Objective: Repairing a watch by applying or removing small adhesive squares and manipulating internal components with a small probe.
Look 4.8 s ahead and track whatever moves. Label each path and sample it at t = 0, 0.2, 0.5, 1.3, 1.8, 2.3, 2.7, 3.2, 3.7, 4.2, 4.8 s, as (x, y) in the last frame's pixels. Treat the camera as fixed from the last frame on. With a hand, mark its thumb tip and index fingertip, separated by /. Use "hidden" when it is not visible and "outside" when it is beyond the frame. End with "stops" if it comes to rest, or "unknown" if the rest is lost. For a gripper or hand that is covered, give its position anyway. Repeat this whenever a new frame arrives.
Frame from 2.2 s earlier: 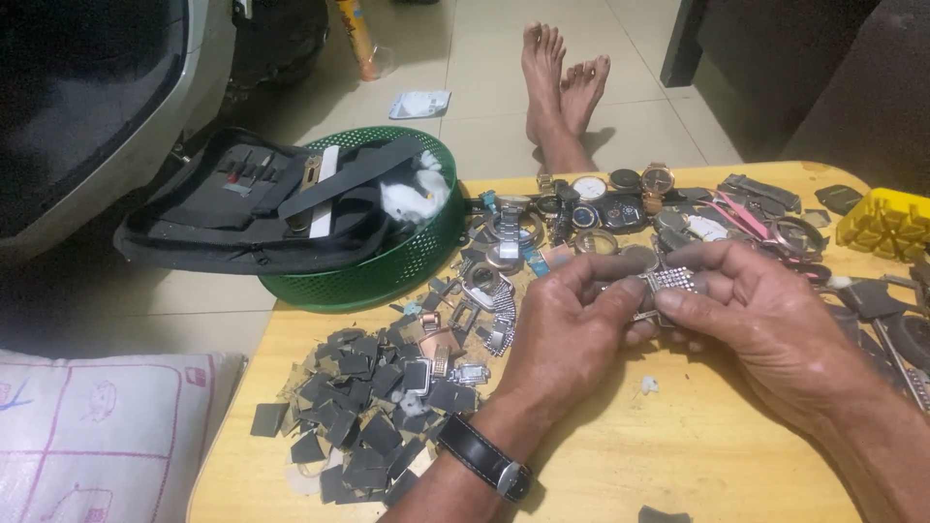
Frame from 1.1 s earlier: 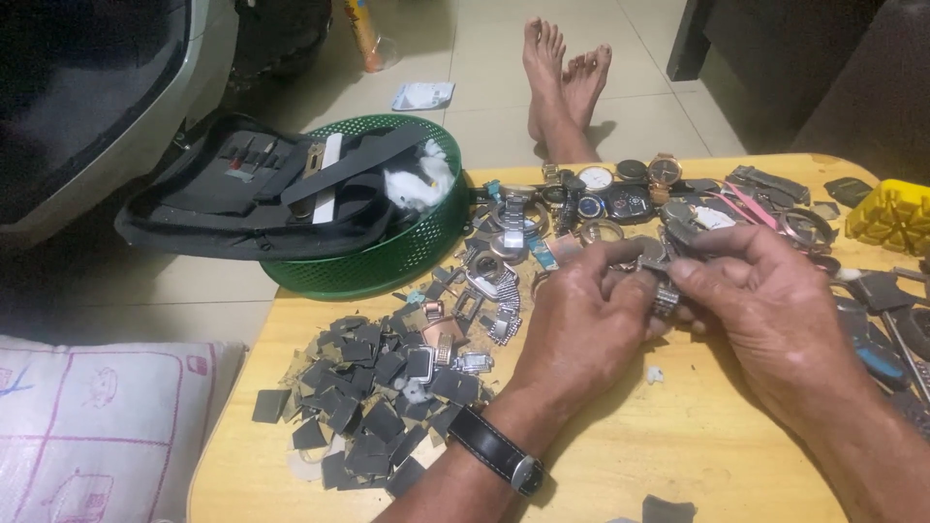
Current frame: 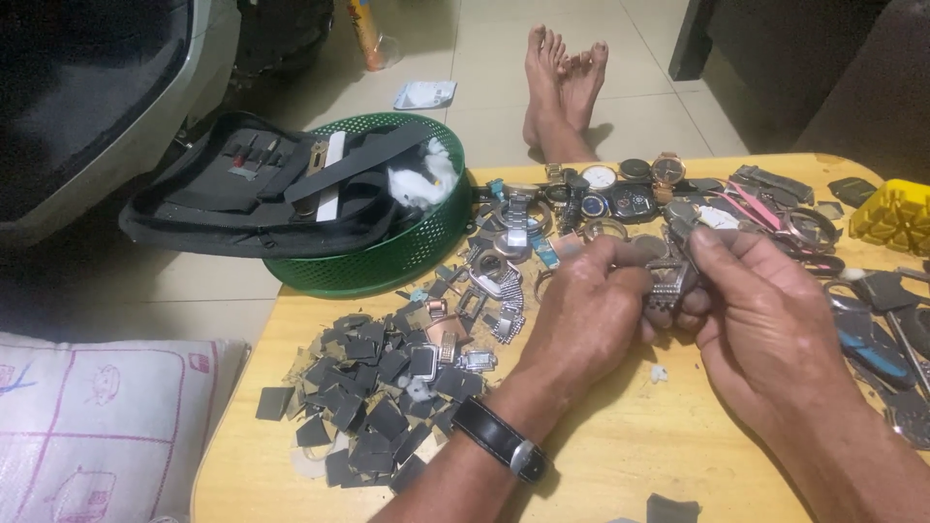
left hand: (638, 274)/(657, 260) (631, 269)/(647, 247) (645, 275)/(653, 248) (638, 271)/(652, 245) (641, 268)/(648, 251) (648, 267)/(633, 243) (634, 268)/(630, 233) (642, 278)/(615, 233) (657, 274)/(621, 228) (640, 276)/(629, 224) (659, 299)/(661, 261)
right hand: (707, 242)/(696, 242) (691, 261)/(691, 235) (687, 261)/(704, 230) (697, 261)/(710, 230) (691, 260)/(686, 242) (708, 264)/(697, 229) (687, 270)/(693, 254) (694, 266)/(689, 244) (696, 267)/(686, 237) (690, 263)/(681, 239) (707, 249)/(701, 237)

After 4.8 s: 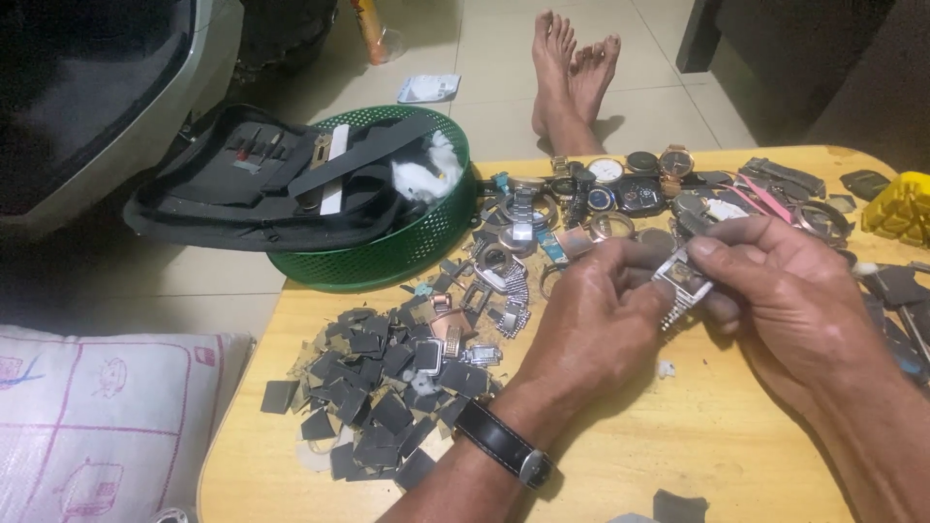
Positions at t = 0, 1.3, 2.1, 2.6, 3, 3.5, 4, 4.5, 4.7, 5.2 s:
small dark gray sandpaper piece: hidden hidden hidden hidden hidden hidden (696, 232) (685, 241) (681, 245) (685, 254)
left hand: (666, 297)/(668, 258) (664, 299)/(657, 242) (643, 279)/(625, 228) (650, 281)/(659, 244) (653, 280)/(646, 242) (650, 278)/(645, 239) (655, 280)/(654, 247) (654, 282)/(662, 257) (658, 289)/(681, 268) (650, 279)/(669, 252)
right hand: (715, 246)/(709, 234) (678, 265)/(672, 254) (710, 262)/(690, 240) (707, 271)/(692, 233) (697, 273)/(691, 224) (700, 259)/(699, 224) (713, 247)/(709, 230) (693, 259)/(694, 232) (699, 250)/(701, 241) (710, 254)/(693, 249)

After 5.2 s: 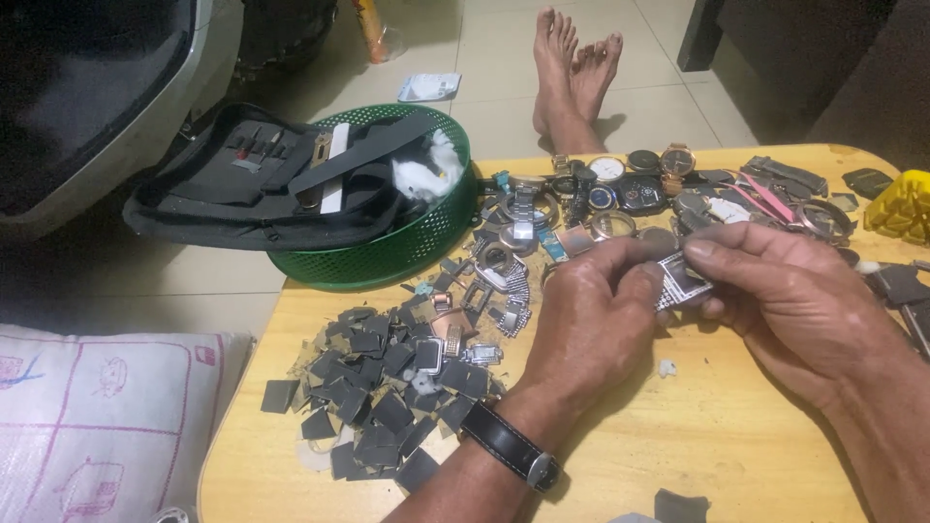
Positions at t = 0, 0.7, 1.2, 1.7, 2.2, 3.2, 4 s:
silver square watch case with link band: (680, 280) (660, 266) (656, 272) (670, 266) (663, 277) (655, 271) (646, 262)
small dark gray sandpaper piece: (683, 253) hidden hidden hidden hidden hidden (656, 257)
left hand: (648, 277)/(667, 250) (656, 279)/(635, 234) (653, 302)/(643, 238) (638, 272)/(637, 238) (636, 270)/(635, 238) (646, 266)/(656, 248) (629, 261)/(634, 236)
right hand: (708, 253)/(691, 248) (697, 262)/(697, 242) (673, 267)/(674, 255) (669, 282)/(663, 253) (688, 259)/(676, 250) (676, 276)/(682, 250) (682, 272)/(687, 254)

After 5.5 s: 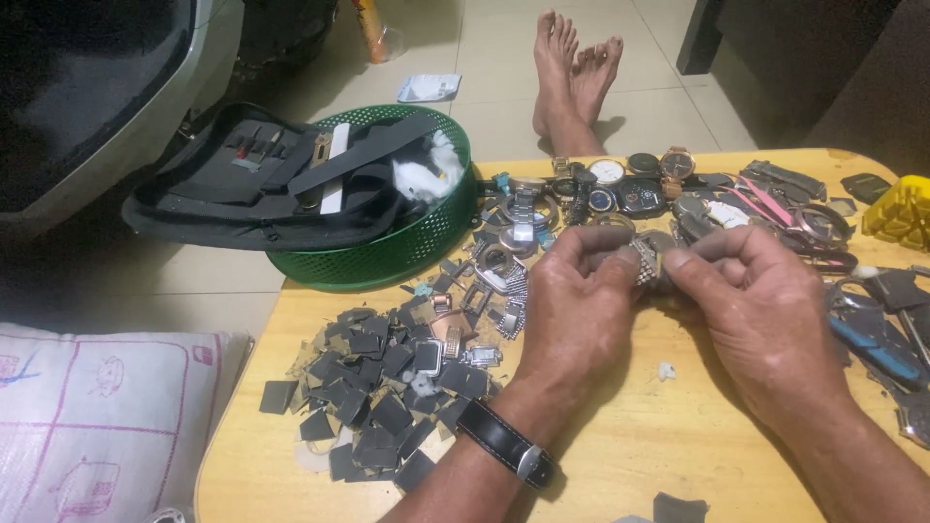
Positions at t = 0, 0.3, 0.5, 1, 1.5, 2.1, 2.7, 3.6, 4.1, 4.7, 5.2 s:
silver square watch case with link band: (648, 261) (656, 251) (658, 259) (665, 261) (654, 259) (664, 263) (660, 259) (671, 265) (664, 270) (665, 280) (649, 261)
small dark gray sandpaper piece: (666, 248) (682, 243) (683, 243) (693, 235) (690, 235) (688, 234) (698, 239) (689, 226) hidden hidden (680, 235)
left hand: (634, 258)/(631, 235) (643, 267)/(637, 231) (656, 278)/(641, 238) (662, 285)/(634, 225) (648, 280)/(628, 226) (655, 285)/(644, 233) (648, 279)/(637, 230) (665, 290)/(644, 233) (690, 288)/(645, 240) (683, 306)/(686, 256) (644, 264)/(621, 218)
right hand: (684, 265)/(688, 252) (698, 257)/(711, 228) (696, 258)/(708, 237) (707, 250)/(713, 230) (682, 262)/(691, 233) (697, 253)/(705, 234) (721, 252)/(734, 226) (703, 246)/(713, 230) (704, 248)/(692, 228) (695, 248)/(689, 231) (696, 248)/(688, 255)

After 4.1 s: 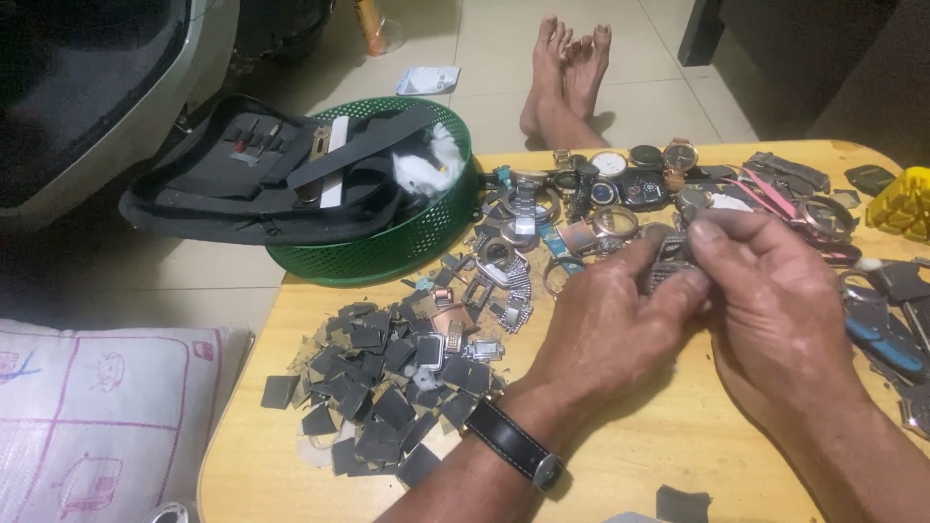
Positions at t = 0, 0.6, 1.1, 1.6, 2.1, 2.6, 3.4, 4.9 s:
silver square watch case with link band: (670, 263) (671, 273) (654, 254) (657, 258) (666, 273) (639, 258) (650, 257) (675, 302)
small dark gray sandpaper piece: hidden hidden (686, 228) (691, 220) (699, 227) (666, 242) (678, 237) hidden
left hand: (697, 280)/(651, 232) (690, 299)/(692, 248) (650, 256)/(627, 210) (650, 257)/(632, 217) (643, 261)/(666, 236) (671, 273)/(617, 209) (664, 277)/(646, 238) (657, 300)/(633, 217)
right hand: (710, 241)/(698, 220) (701, 241)/(695, 223) (702, 241)/(694, 248) (705, 236)/(689, 254) (723, 241)/(714, 225) (686, 259)/(682, 242) (700, 248)/(687, 259) (673, 258)/(668, 276)

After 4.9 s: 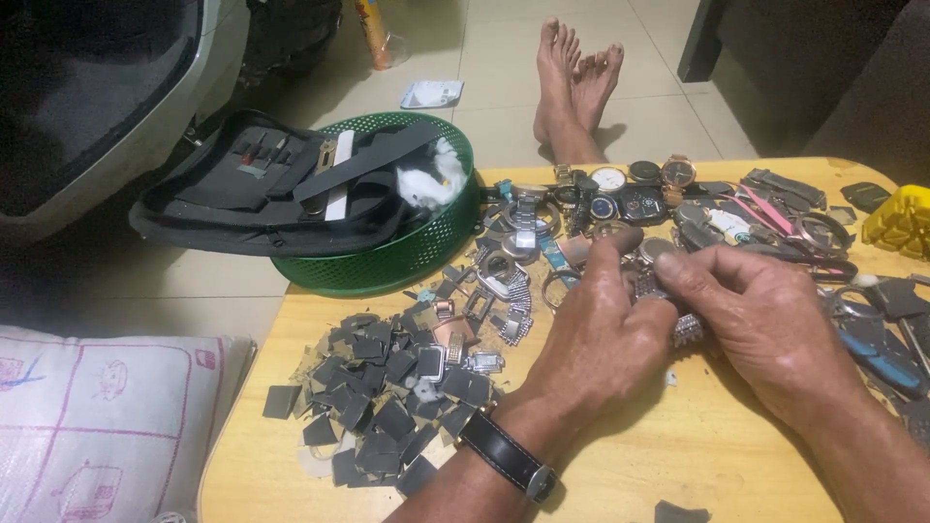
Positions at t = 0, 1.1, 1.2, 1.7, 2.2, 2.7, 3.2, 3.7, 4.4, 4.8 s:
silver square watch case with link band: (674, 314) (670, 288) (671, 288) (677, 295) (676, 307) (671, 297) (681, 315) (679, 317) (683, 308) (676, 303)
small dark gray sandpaper piece: hidden (671, 255) (684, 234) (686, 233) hidden hidden hidden hidden hidden hidden
left hand: (656, 312)/(631, 229) (653, 290)/(616, 221) (662, 291)/(628, 221) (660, 290)/(628, 222) (660, 295)/(622, 229) (668, 293)/(641, 225) (679, 309)/(642, 238) (673, 311)/(632, 236) (646, 303)/(645, 247) (643, 295)/(635, 242)
right hand: (671, 270)/(667, 287) (689, 266)/(694, 276) (692, 247)/(687, 277) (693, 239)/(694, 292) (680, 263)/(680, 270) (688, 264)/(687, 276) (686, 275)/(684, 258) (688, 277)/(686, 245) (699, 262)/(699, 242) (697, 275)/(687, 247)

